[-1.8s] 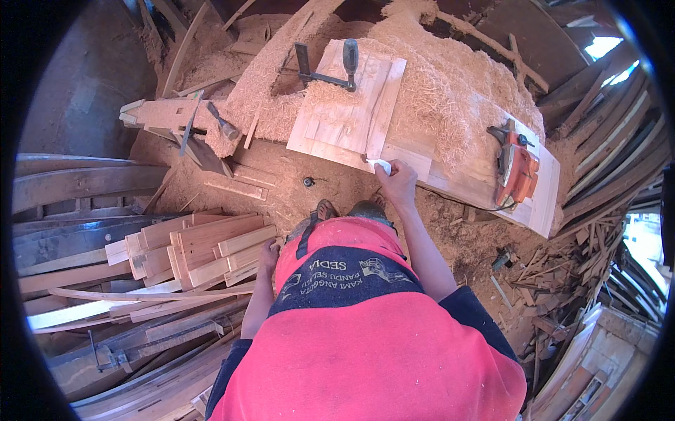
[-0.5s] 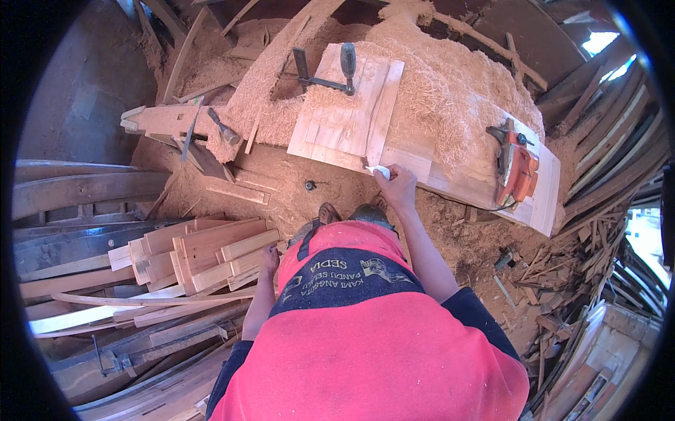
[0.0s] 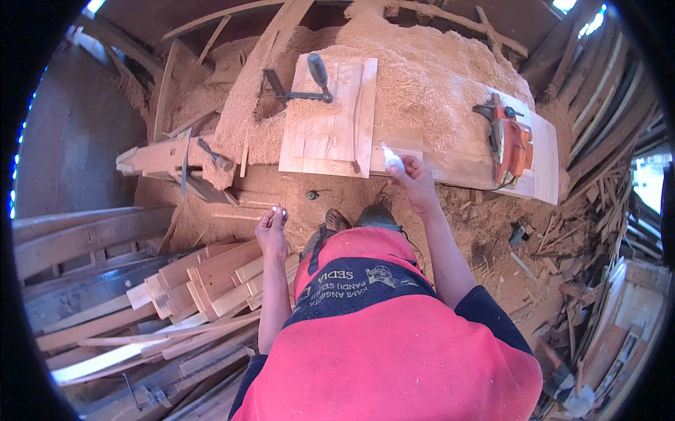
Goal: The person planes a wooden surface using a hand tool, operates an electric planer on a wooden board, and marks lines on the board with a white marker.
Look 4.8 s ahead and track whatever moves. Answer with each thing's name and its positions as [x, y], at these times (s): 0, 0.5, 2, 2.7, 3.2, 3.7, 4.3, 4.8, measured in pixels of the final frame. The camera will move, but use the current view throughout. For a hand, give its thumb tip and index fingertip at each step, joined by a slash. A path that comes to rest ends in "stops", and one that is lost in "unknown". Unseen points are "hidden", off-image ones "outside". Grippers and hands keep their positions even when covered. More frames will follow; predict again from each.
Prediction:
small white glue bottle: [392, 161] [388, 192] [439, 174] [163, 155] [168, 153] stops
small white bottle cap: [278, 210] [353, 182] [402, 170] hidden hidden hidden hidden hidden
left hand: [281, 211]/[280, 207] [346, 180]/[347, 175] [407, 173]/[407, 178] [168, 164]/[167, 164] [171, 161]/[167, 163] [258, 237]/[258, 228] [347, 197]/[340, 194] [447, 123]/[441, 109]
right hand: [392, 168]/[392, 161] [382, 202]/[382, 188] [423, 183]/[420, 172] [409, 184]/[410, 177] [416, 216]/[419, 213] [397, 238]/[400, 233] [425, 304]/[427, 303] [441, 291]/[441, 290]

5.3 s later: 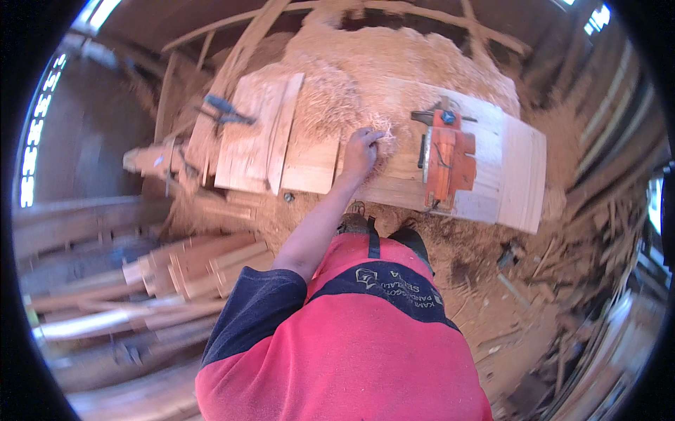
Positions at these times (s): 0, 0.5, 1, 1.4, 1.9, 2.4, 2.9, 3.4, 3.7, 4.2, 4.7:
handful of wood shavings: [380, 137] [364, 146] [361, 138] [356, 150] [228, 184] [243, 186] [272, 191] [346, 174] hidden hidden hidden
left hand: [374, 143]/[380, 136] [376, 157]/[378, 146] [366, 148]/[372, 133] [354, 160]/[363, 151] [225, 186]/[222, 178] [247, 190]/[245, 180] [280, 196]/[280, 181] [347, 189]/[354, 176] [362, 132]/[363, 115] [279, 261]/[277, 263] [290, 255]/[293, 257]
right hand: [423, 285]/[425, 284] [478, 236]/[477, 235] [435, 263]/[437, 258] [426, 265]/[427, 262] [420, 264]/[422, 263] [416, 261]/[418, 258] [417, 262]/[418, 259] [420, 262]/[420, 260] [416, 261]/[416, 259] [415, 262]/[416, 259] [316, 169]/[324, 147]

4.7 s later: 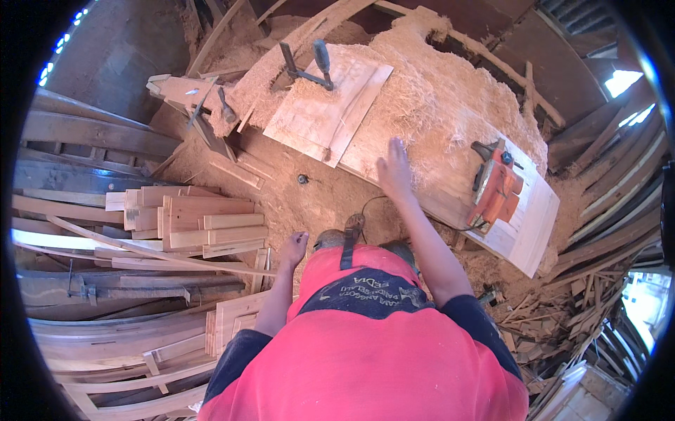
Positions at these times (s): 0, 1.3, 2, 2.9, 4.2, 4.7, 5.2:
left hand: [306, 234]/[304, 237] [364, 331]/[355, 326] [312, 317]/[307, 315] [374, 225]/[381, 224] [273, 216]/[274, 209] [252, 244]/[245, 243] [276, 227]/[272, 222]
right hand: [381, 157]/[394, 140] [486, 184]/[509, 172] [497, 183]/[515, 175] [499, 185]/[510, 177] [493, 172]/[501, 179] stops

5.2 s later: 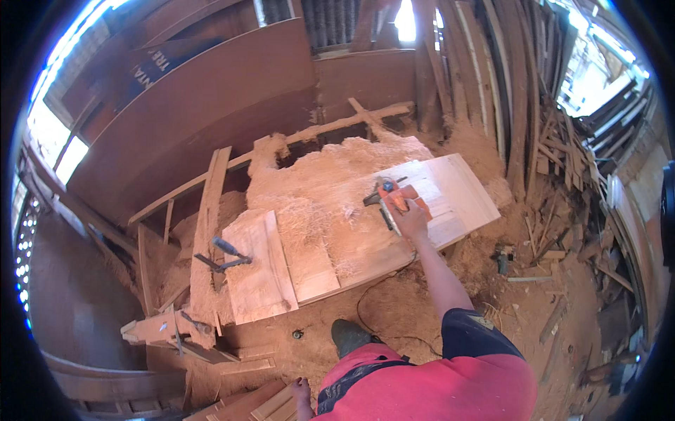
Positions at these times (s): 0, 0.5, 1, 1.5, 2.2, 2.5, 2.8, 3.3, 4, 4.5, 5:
left hand: [306, 377]/[300, 377] [315, 381]/[309, 378] [317, 375]/[310, 374] [313, 374]/[308, 373] [313, 348]/[308, 345] [314, 339]/[310, 337] [317, 335]/[313, 333] [318, 334]/[315, 333] [316, 338]/[312, 337] [316, 345]/[316, 346] [314, 359]/[313, 363]

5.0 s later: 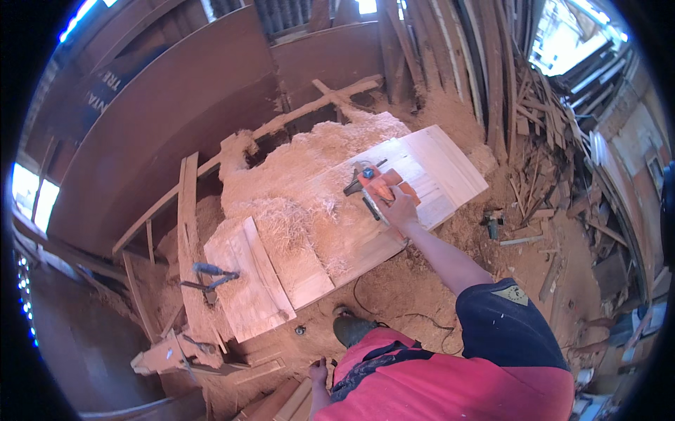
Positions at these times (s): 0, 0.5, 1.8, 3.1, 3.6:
left hand: [323, 356]/[322, 359] [320, 351]/[322, 355] [351, 348]/[349, 350] [223, 364]/[210, 370] [256, 362]/[237, 367]
right hand: [375, 197]/[387, 191] [375, 198]/[387, 192] [380, 198]/[382, 194] [392, 189]/[396, 187] [399, 186]/[401, 185]

